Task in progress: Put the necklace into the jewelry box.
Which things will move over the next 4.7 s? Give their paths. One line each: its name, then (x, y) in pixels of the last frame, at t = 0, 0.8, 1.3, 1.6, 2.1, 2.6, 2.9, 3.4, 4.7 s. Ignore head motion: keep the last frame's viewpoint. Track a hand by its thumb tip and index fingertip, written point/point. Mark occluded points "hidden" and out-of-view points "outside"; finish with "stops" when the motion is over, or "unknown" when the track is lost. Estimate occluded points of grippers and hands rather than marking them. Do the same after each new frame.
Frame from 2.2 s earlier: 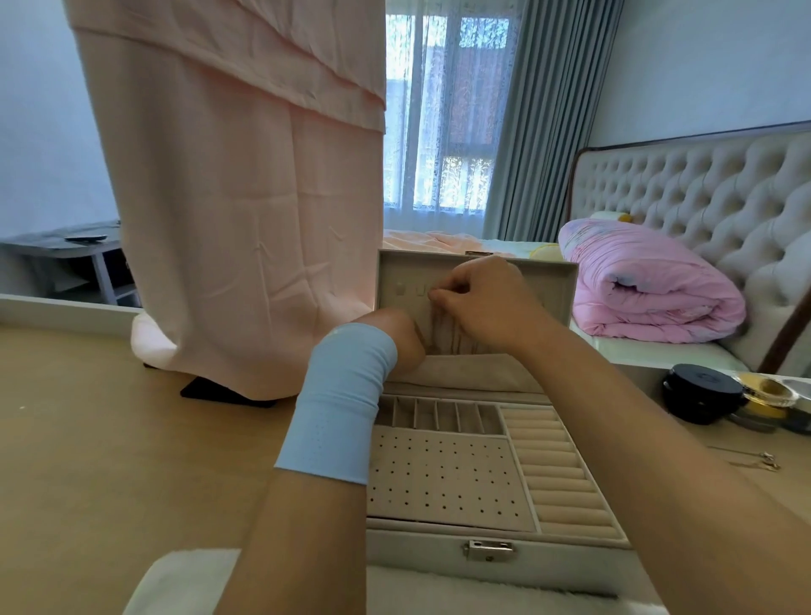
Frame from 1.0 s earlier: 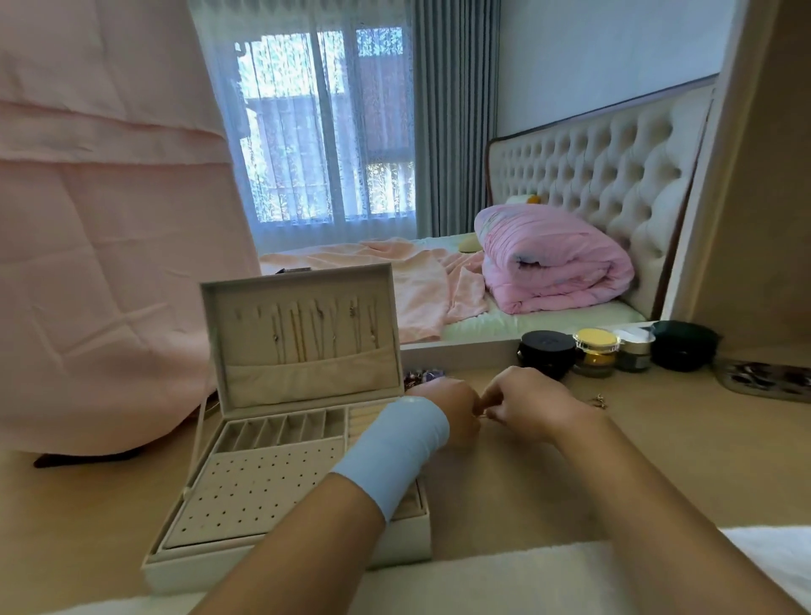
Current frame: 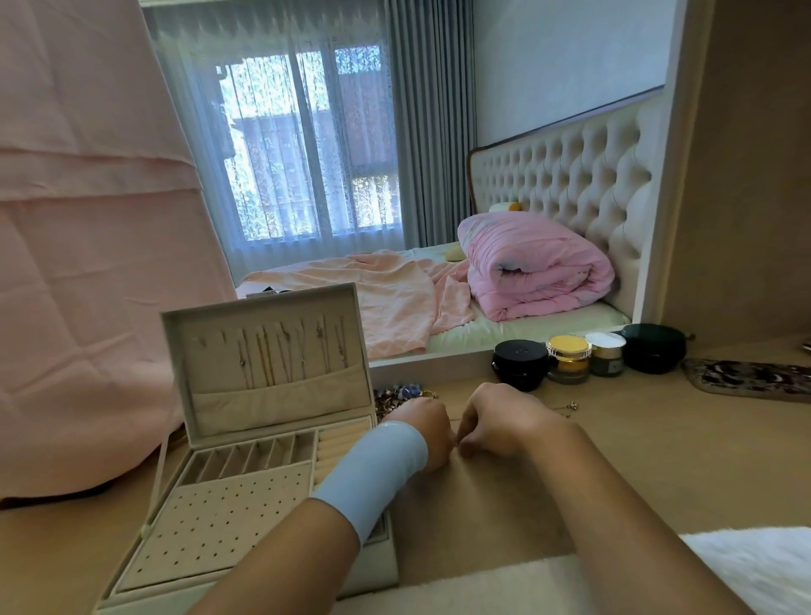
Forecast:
thin gold pendant necklace: (456, 441) (326, 460) (202, 463) (155, 414) (164, 382) (172, 357) (178, 371) (180, 377) (210, 366)
left hand: (443, 427)/(438, 435) (357, 384)/(373, 397) (249, 353)/(248, 384) (193, 336)/(207, 354) (177, 342)/(178, 355) (173, 349)/(184, 360) (200, 368)/(185, 394) (202, 383)/(209, 375) (207, 405)/(224, 387)
right hand: (458, 445)/(457, 441) (362, 374)/(354, 391) (292, 348)/(295, 368) (237, 345)/(236, 363) (212, 329)/(216, 331) (227, 324)/(220, 326) (233, 361)/(232, 374) (216, 363)/(208, 375) (220, 343)/(214, 353)

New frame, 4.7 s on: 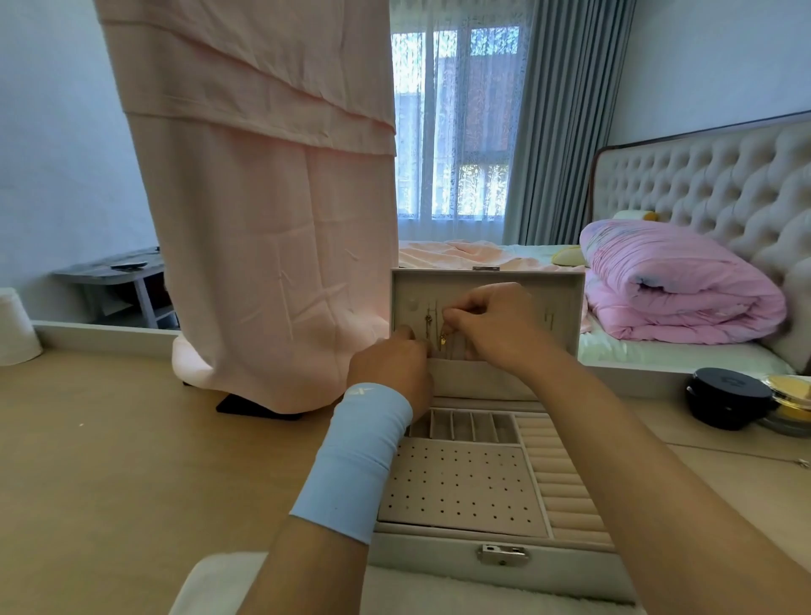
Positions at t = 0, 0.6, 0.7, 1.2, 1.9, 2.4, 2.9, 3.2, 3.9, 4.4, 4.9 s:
thin chain necklace with small charm: (729, 453) (729, 453) (729, 453) (729, 453) (694, 458) (715, 430) (753, 472) (606, 401) (476, 395) (444, 398) (456, 399)
left hand: (420, 366)/(427, 351) (424, 360)/(426, 346) (436, 355)/(435, 342) (636, 409)/(634, 407) (617, 434)/(612, 433) (641, 406)/(646, 417) (580, 375)/(592, 391) (538, 363)/(546, 383) (452, 280)/(461, 312) (457, 298)/(447, 340) (470, 304)/(453, 337)
right hand: (447, 309)/(441, 318) (441, 361)/(425, 348) (449, 356)/(435, 336) (654, 417)/(641, 409) (670, 449)/(653, 448) (651, 422)/(645, 431) (606, 388)/(594, 406) (562, 375)/(544, 388) (466, 305)/(457, 319) (446, 327)/(434, 345) (455, 352)/(451, 340)

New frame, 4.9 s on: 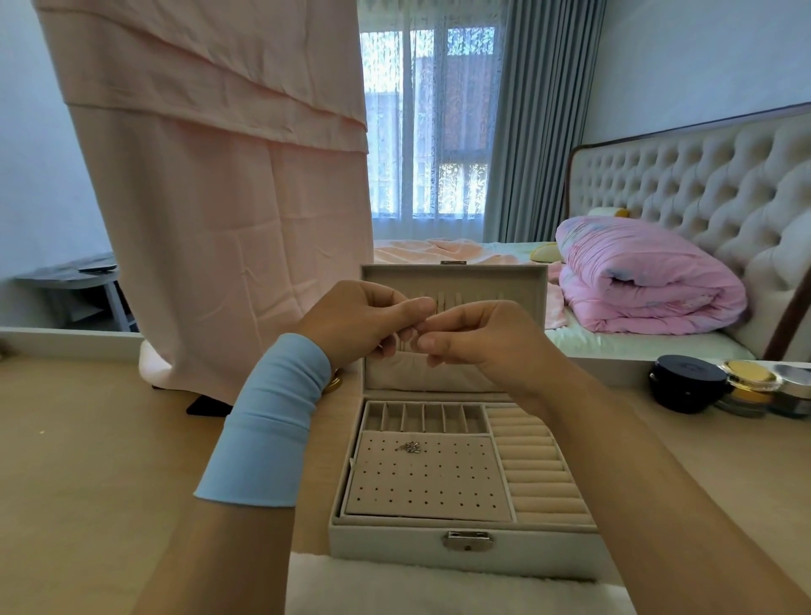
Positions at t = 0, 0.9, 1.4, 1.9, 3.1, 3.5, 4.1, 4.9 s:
thin chain necklace with small charm: (411, 387) (381, 327) (365, 319) (378, 348) (389, 344) (382, 317) stops
left hand: (434, 297)/(419, 330) (378, 322)/(370, 331) (360, 309)/(358, 334) (389, 347)/(390, 354) (380, 336)/(390, 338) (376, 351)/(389, 337) (373, 363)/(382, 343) (366, 364)/(380, 343)
right hand: (421, 345)/(418, 333) (391, 286)/(391, 289) (392, 286)/(391, 289) (386, 327)/(381, 356) (404, 339)/(400, 351) (395, 288)/(388, 301) (398, 348)/(381, 345) (383, 333)/(385, 334)

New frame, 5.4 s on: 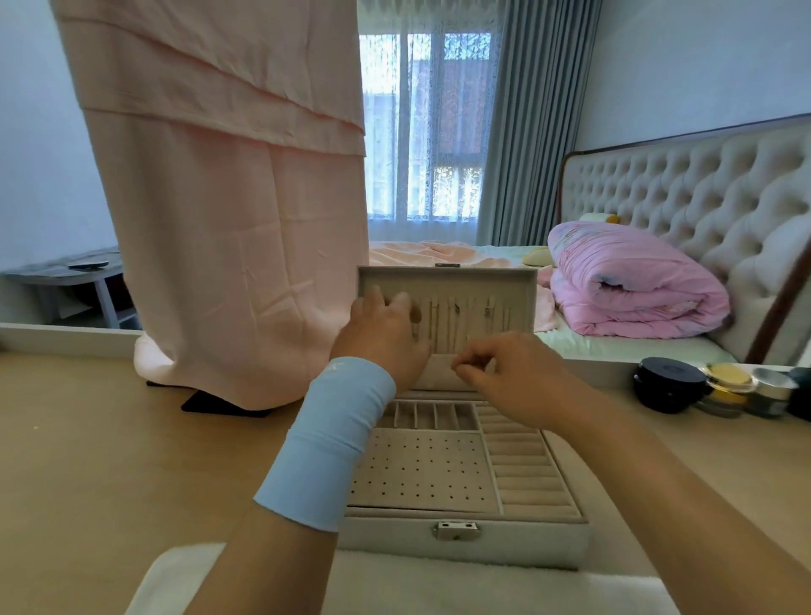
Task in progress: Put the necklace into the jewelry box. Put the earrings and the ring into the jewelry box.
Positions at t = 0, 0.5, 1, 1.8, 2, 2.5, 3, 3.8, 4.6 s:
cream jewelry box: (450, 416) (441, 416) (388, 410) (388, 410) (388, 410) (388, 410) (402, 411) (485, 413) (485, 413)
thin chain necklace with small charm: (391, 321) (412, 320) stops
bunch of colorful earrings and rings: (552, 394) (552, 394) (552, 394) (552, 389) (582, 408) (667, 470) (667, 477) stops
left hand: (427, 334)/(417, 310) (596, 487)/(555, 420) (554, 424)/(537, 386) (544, 414)/(527, 389) (578, 425)/(563, 413) (649, 477)/(632, 422) (557, 517)/(511, 398) (626, 443)/(581, 419) (590, 411)/(587, 404)
right hand: (458, 362)/(448, 365) (579, 451)/(534, 431) (568, 411)/(552, 385) (552, 407)/(543, 382) (580, 422)/(567, 394) (685, 469)/(639, 424) (533, 441)/(507, 399) (586, 428)/(560, 410) (614, 409)/(594, 411)

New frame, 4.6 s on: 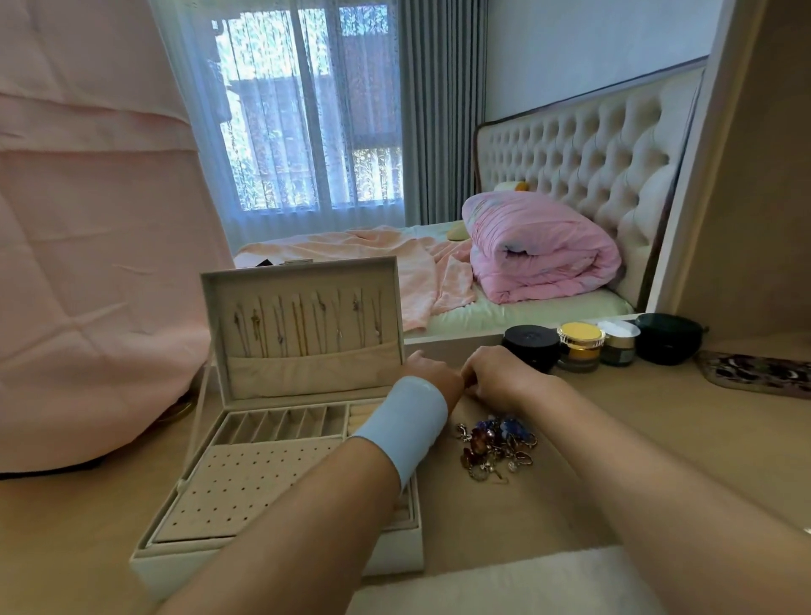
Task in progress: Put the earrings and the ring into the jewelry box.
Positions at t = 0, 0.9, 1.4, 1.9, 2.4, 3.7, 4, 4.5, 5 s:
small silver stud earring: hidden (360, 421) (363, 427) (309, 413) (212, 442) (224, 462) stops
small silver stud earring: hidden (345, 424) (274, 429) (223, 399) (181, 407) (219, 404) (216, 397) (237, 411) (245, 452)
left hand: (442, 394)/(445, 385) (350, 427)/(347, 421) (275, 430)/(273, 428) (228, 406)/(213, 402) (180, 414)/(182, 409) (215, 391)/(231, 393) (212, 391)/(226, 391) (221, 413)/(221, 414) (224, 456)/(236, 458)
right hand: (472, 385)/(457, 390) (361, 420)/(355, 425) (376, 441)/(358, 432) (320, 432)/(294, 415) (221, 442)/(192, 426) (223, 407)/(205, 394) (220, 405)/(208, 379) (243, 409)/(235, 406) (245, 440)/(248, 438)

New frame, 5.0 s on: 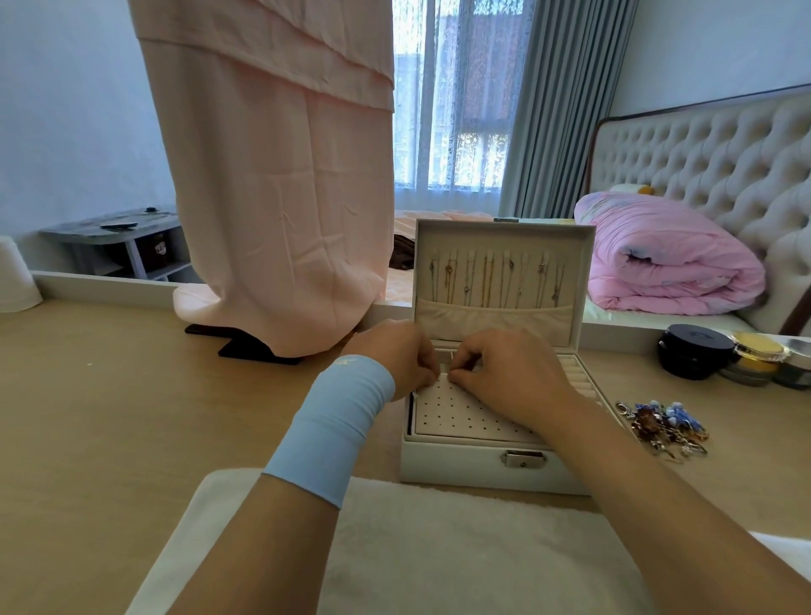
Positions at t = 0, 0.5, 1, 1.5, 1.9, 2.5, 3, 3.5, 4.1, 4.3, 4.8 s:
blue flower drop earring: (678, 415) (678, 415) (678, 415) (678, 415) (681, 424) (687, 372) (657, 353) (659, 363) (611, 338) (549, 338) (516, 353)
blue flower drop earring: hidden hidden hidden hidden hidden (653, 409) (653, 409) (671, 421) (674, 364) (651, 363) (544, 356)
left hand: (429, 373)/(438, 377) (441, 366)/(454, 363) (565, 359)/(567, 350) (674, 398)/(672, 389) (669, 400)/(669, 392) (683, 367)/(677, 352) (648, 350)/(653, 359) (649, 358)/(656, 365) (608, 329)/(613, 334) (544, 333)/(545, 331) (516, 350)/(507, 349)
right hand: (448, 364)/(449, 364) (466, 372)/(445, 376) (642, 362)/(622, 359) (678, 417)/(660, 398) (685, 415)/(670, 408) (686, 351)/(683, 342) (664, 411)/(632, 396) (660, 418)/(654, 418) (673, 346)/(656, 347) (641, 347)/(626, 347) (532, 347)/(529, 347)

